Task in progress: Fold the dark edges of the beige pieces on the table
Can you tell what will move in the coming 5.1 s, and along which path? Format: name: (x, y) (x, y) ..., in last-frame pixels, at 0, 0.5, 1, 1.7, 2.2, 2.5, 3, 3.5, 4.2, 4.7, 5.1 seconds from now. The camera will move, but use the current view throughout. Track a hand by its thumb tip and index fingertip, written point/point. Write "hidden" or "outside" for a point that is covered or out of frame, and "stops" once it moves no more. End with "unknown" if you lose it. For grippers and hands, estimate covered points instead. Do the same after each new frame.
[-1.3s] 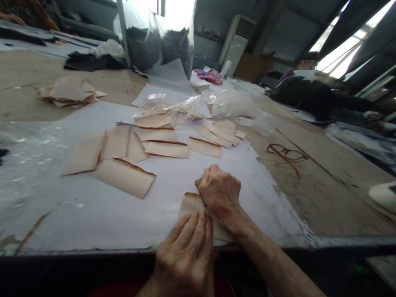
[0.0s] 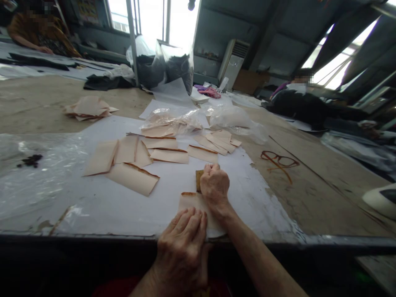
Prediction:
small brown flat scraper: (201, 181) (196, 194) (191, 181) (193, 190) (194, 175) (199, 191) (188, 181) (193, 191) (198, 172) (186, 184) (200, 174)
right hand: (211, 165)/(210, 170) (199, 177)/(200, 182) (199, 166)/(200, 171) (197, 173)/(199, 178) (203, 159)/(205, 164) (204, 169)/(204, 175) (196, 166)/(198, 172) (199, 171)/(198, 177) (205, 157)/(206, 162) (192, 167)/(194, 173) (207, 159)/(206, 165)

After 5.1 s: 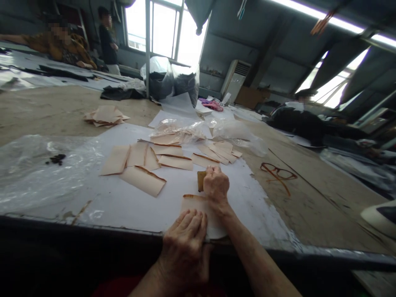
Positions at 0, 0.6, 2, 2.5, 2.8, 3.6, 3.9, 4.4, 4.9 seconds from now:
small brown flat scraper: (202, 181) (192, 185) (202, 185) (192, 183) (192, 191) (186, 180) (199, 174) (187, 183) (195, 187)
right hand: (209, 167)/(208, 172) (201, 171)/(201, 176) (208, 169)/(208, 174) (201, 168)/(201, 173) (199, 173)/(199, 179) (194, 166)/(195, 171) (206, 160)/(205, 167) (193, 169)/(195, 174) (201, 168)/(201, 174)

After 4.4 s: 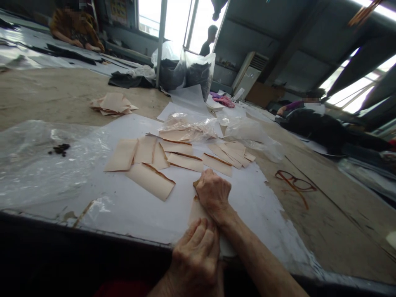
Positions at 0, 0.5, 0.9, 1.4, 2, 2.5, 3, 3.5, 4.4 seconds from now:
small brown flat scraper: (197, 186) (207, 193) (200, 182) (199, 189) (199, 194) (210, 191) (202, 181) (196, 192) (200, 201)
left hand: (217, 255)/(222, 227) (219, 260)/(223, 229) (219, 256)/(222, 228) (219, 255)/(222, 228) (220, 256)/(223, 228) (219, 256)/(222, 230) (219, 255)/(222, 229) (219, 255)/(222, 230) (223, 255)/(225, 237)
right hand: (205, 172)/(205, 178) (215, 173)/(213, 179) (211, 167)/(211, 173) (207, 175)/(207, 181) (206, 177)/(207, 183) (218, 173)/(217, 178) (214, 167)/(213, 171) (204, 176)/(204, 181) (209, 180)/(209, 187)

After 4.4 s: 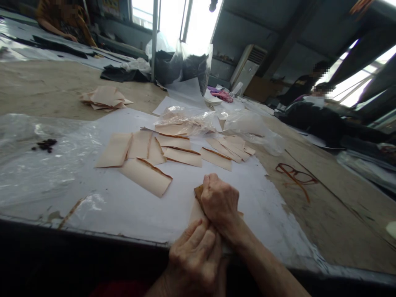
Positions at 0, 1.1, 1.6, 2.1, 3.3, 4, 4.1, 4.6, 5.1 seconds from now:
small brown flat scraper: (200, 196) (199, 185) (204, 192) (215, 180) (193, 185) (205, 181) (207, 180) (191, 185) (190, 176)
left hand: (224, 253)/(227, 234) (223, 253)/(226, 228) (223, 253)/(225, 228) (224, 257)/(227, 229) (221, 249)/(223, 225) (223, 257)/(227, 229) (223, 260)/(228, 231) (222, 250)/(227, 228) (222, 252)/(227, 228)
right hand: (208, 175)/(209, 182) (208, 170)/(208, 176) (215, 173)/(214, 179) (223, 164)/(217, 175) (201, 167)/(202, 174) unknown

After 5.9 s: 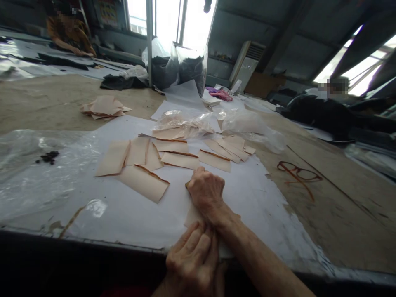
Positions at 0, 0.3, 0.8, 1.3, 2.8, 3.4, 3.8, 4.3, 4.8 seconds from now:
small brown flat scraper: (189, 187) (195, 171) (190, 188) (212, 175) (211, 182) (197, 192) (198, 202) (273, 212) (241, 232)
beige piece with a dark edge: (211, 229) (213, 230) (212, 231) (218, 229) (218, 229) (213, 230) (215, 231) (227, 240) (225, 235)
right hand: (199, 174)/(199, 177) (207, 160)/(203, 166) (197, 172)/(198, 177) (218, 161)/(210, 172) (216, 166)/(212, 176) (205, 171)/(204, 177) (203, 179)/(203, 186) (275, 191)/(274, 200) (245, 207)/(243, 213)

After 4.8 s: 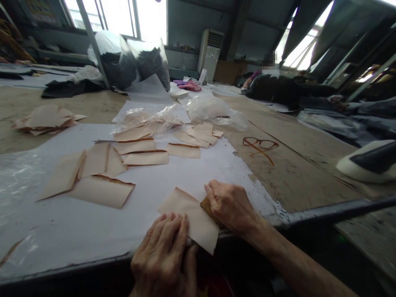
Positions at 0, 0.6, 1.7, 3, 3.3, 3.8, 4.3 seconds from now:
small brown flat scraper: (210, 210) (208, 198) (177, 195) (178, 193) (181, 193) (186, 193) (196, 171)
left hand: (187, 241)/(190, 220) (189, 240)/(190, 219) (189, 231)/(191, 220) (188, 232)/(190, 219) (187, 239)/(194, 222) (186, 244)/(198, 226) (185, 246)/(197, 226)
right hand: (210, 186)/(212, 193) (204, 172)/(205, 183) (173, 174)/(178, 180) (176, 175)/(180, 179) (173, 170)/(175, 172) (184, 170)/(186, 179) (192, 160)/(189, 169)

